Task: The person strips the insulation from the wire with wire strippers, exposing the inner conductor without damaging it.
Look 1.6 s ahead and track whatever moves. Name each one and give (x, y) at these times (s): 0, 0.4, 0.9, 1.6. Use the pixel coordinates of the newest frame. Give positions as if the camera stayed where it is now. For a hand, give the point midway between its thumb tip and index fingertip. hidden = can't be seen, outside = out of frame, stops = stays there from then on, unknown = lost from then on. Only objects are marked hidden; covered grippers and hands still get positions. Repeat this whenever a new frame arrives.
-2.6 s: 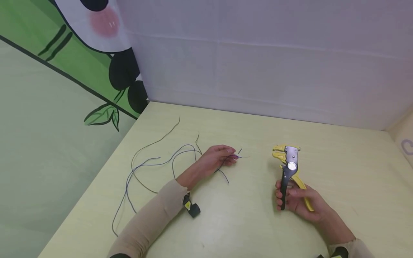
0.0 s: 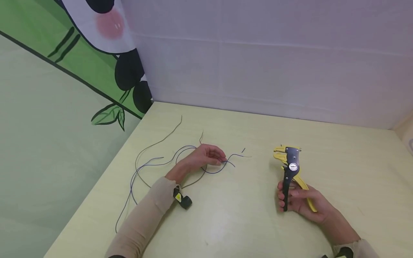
left hand: (217, 161) (219, 161) (219, 159) (223, 149)

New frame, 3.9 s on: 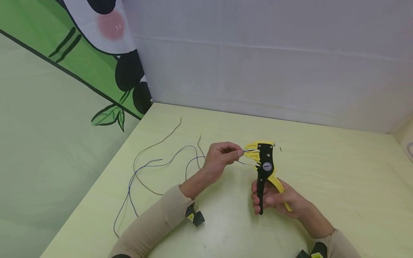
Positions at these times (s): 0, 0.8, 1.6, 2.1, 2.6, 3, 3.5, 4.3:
yellow and black wire stripper: (267, 170) (268, 170) (269, 171) (269, 171) (269, 171) (269, 169) (269, 169) (288, 165)
left hand: (236, 151) (236, 153) (237, 153) (237, 153) (237, 154) (237, 155) (236, 154) (227, 153)
right hand: (254, 194) (256, 196) (254, 196) (255, 196) (257, 197) (258, 195) (258, 194) (273, 189)

